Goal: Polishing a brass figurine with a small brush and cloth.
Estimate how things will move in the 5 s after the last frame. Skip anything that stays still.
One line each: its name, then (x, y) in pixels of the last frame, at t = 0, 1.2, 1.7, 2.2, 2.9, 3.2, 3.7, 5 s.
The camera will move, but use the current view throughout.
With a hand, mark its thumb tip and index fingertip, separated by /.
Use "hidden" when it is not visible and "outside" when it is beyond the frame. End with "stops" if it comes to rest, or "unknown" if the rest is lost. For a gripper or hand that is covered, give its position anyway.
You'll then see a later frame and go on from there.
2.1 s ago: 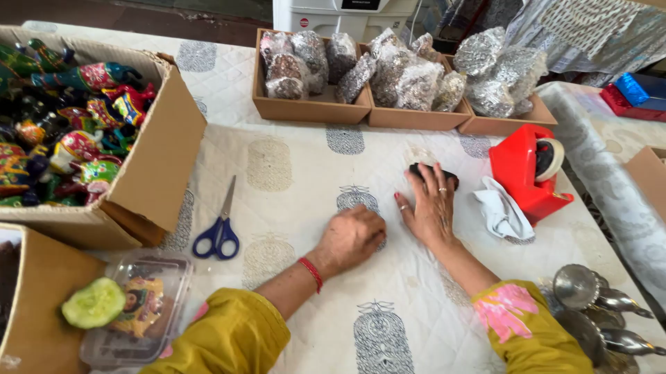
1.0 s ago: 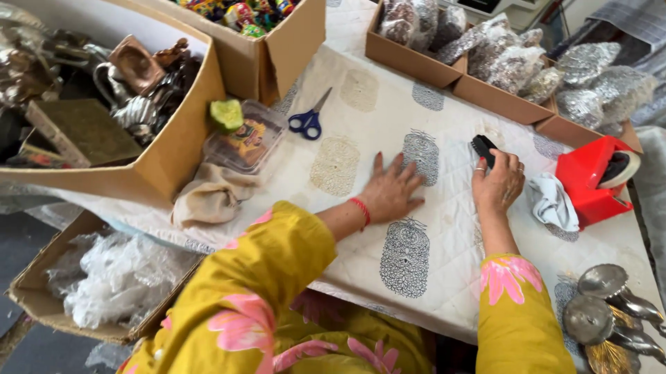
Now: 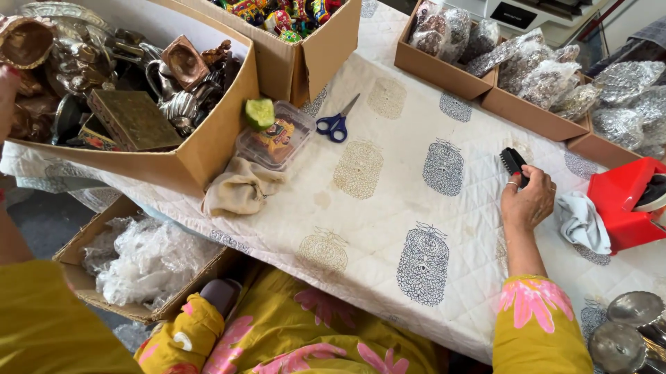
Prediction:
small black brush: (514, 164) (511, 169) (512, 169) (508, 170) (510, 170) (511, 173) (510, 176) (517, 182)
brass figurine with round base: (79, 58) (51, 80) hidden hidden (71, 112) (289, 158) (424, 159) (461, 181)
left hand: (60, 75)/(53, 67) (79, 84)/(47, 64) unknown
right hand: (516, 178)/(524, 171) (513, 180)/(519, 175) (513, 182)/(518, 177) (509, 182)/(513, 178) (510, 182)/(514, 178) (514, 187)/(521, 177) (506, 191)/(529, 171) (511, 198)/(534, 180)

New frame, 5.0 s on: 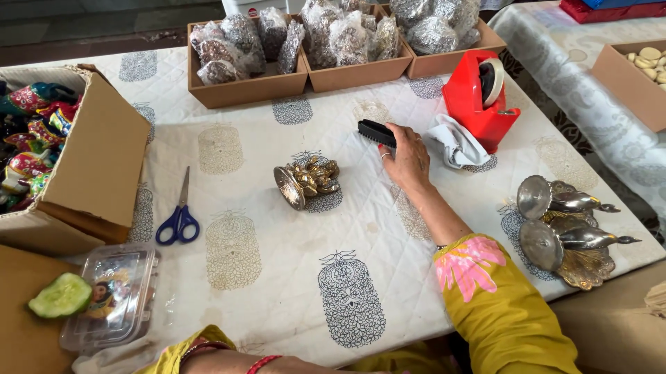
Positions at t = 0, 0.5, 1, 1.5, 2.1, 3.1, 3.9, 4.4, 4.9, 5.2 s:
small black brush: (378, 133) (376, 135) (374, 136) (376, 135) (371, 139) (334, 173) (327, 183) (321, 182) (320, 179) (309, 182)
brass figurine with round base: (307, 182) (307, 182) (307, 182) (307, 182) (304, 187) (307, 189) (308, 191) (308, 192) (308, 194) (300, 198)
right hand: (383, 150)/(389, 124) (381, 151)/(388, 126) (381, 152)/(386, 126) (381, 152)/(387, 127) (381, 149)/(382, 129) (357, 168)/(336, 160) (352, 177)/(321, 174) (351, 174)/(324, 171) (344, 179)/(324, 168) (321, 189)/(321, 166)

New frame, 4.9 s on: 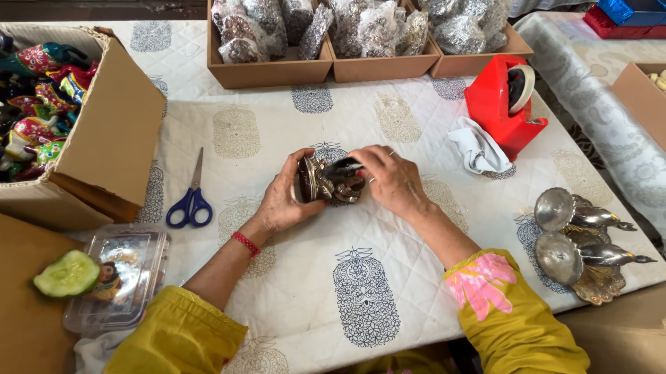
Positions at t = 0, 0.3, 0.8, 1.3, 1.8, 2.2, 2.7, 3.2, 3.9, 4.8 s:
small black brush: (342, 167) (333, 170) (347, 163) (352, 161) (340, 167) (353, 159) (333, 168) (329, 179) (354, 156) (349, 158)
brass figurine with round base: (328, 182) (319, 185) (331, 184) (330, 185) (326, 186) (331, 185) (322, 187) (317, 191) (331, 184) (330, 185)
left hand: (325, 207)/(312, 149) (331, 207)/(302, 140) (337, 211)/(301, 138) (338, 211)/(303, 140) (339, 212)/(306, 141) stops
right hand: (366, 169)/(348, 156) (345, 178)/(346, 155) (351, 179)/(350, 160) (352, 176)/(354, 155) (350, 180)/(353, 159) (354, 173)/(357, 151) (350, 181)/(348, 161) (345, 190)/(339, 170) (354, 175)/(357, 153) (355, 178)/(358, 155)

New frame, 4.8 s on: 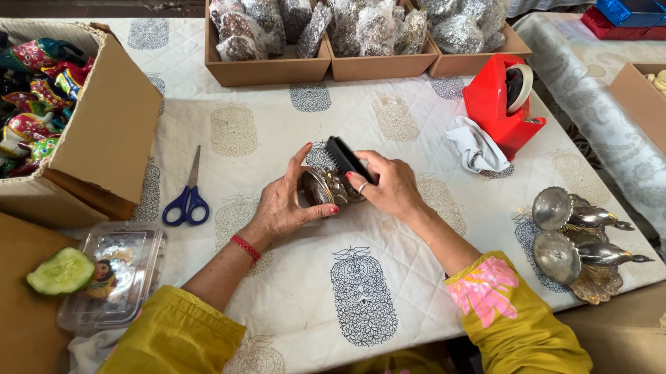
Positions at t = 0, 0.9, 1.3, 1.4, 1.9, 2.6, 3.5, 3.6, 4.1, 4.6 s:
small black brush: (348, 160) (337, 167) (335, 164) (330, 172) (336, 164) (327, 181) (330, 175) (349, 160) (355, 167) (351, 167)
right hand: (353, 180)/(357, 157) (350, 181)/(351, 159) (352, 179)/(352, 159) (345, 187)/(342, 167) (345, 183)/(343, 164) (341, 194)/(337, 170) (345, 188)/(340, 166) (354, 180)/(354, 159) (382, 172)/(357, 157) (382, 171)/(352, 153)

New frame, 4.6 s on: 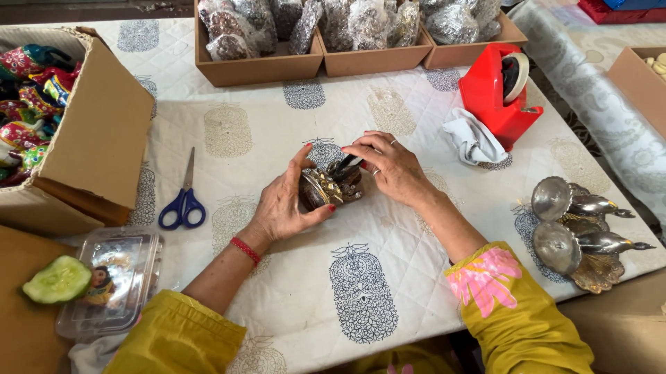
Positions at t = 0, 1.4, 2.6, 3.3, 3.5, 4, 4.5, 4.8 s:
small black brush: (347, 164) (337, 174) (333, 182) (339, 171) (318, 204) (319, 204) (318, 210) (356, 159)
brass figurine with round base: (329, 186) (322, 179) (320, 179) (324, 180) (316, 175) (315, 174) (314, 174) (326, 181)
left hand: (330, 210)/(306, 145) (305, 177)/(302, 146) (305, 174)/(300, 145) (305, 173)/(300, 145) (306, 174)/(301, 144) (306, 174)/(302, 145) (307, 175)/(301, 145) (305, 175)/(292, 150)
right hand: (378, 167)/(347, 149) (371, 169)/(339, 159) (359, 177)/(330, 170) (371, 168)/(342, 159) (352, 184)/(323, 182) (349, 184)/(324, 182) (343, 189)/(319, 190) (381, 158)/(358, 149)

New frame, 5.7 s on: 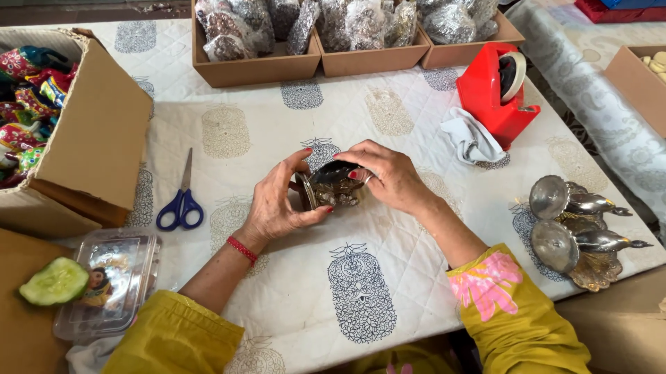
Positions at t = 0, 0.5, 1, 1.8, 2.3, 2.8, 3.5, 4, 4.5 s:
small black brush: (335, 171) (339, 171) (333, 182) (335, 166) (357, 147) (364, 138) (347, 156) (346, 163) (344, 166)
brass figurine with round base: (325, 191) (325, 187) (322, 185) (326, 186) (326, 185) (344, 186) (329, 187) (326, 193) (327, 195)
left hand: (327, 210)/(306, 148) (325, 202)/(305, 146) (323, 203)/(307, 148) (324, 205)/(307, 145) (326, 205)/(307, 145) (337, 223)/(353, 196) (333, 218)/(311, 150) (336, 224)/(310, 149) (339, 223)/(315, 149)
right hand: (369, 170)/(340, 153) (370, 168)/(344, 153) (359, 178)/(334, 164) (370, 170)/(341, 155) (383, 161)/(362, 138) (379, 142)/(378, 122) (382, 158)/(356, 138) (374, 164)/(344, 148) (370, 166)/(344, 153)

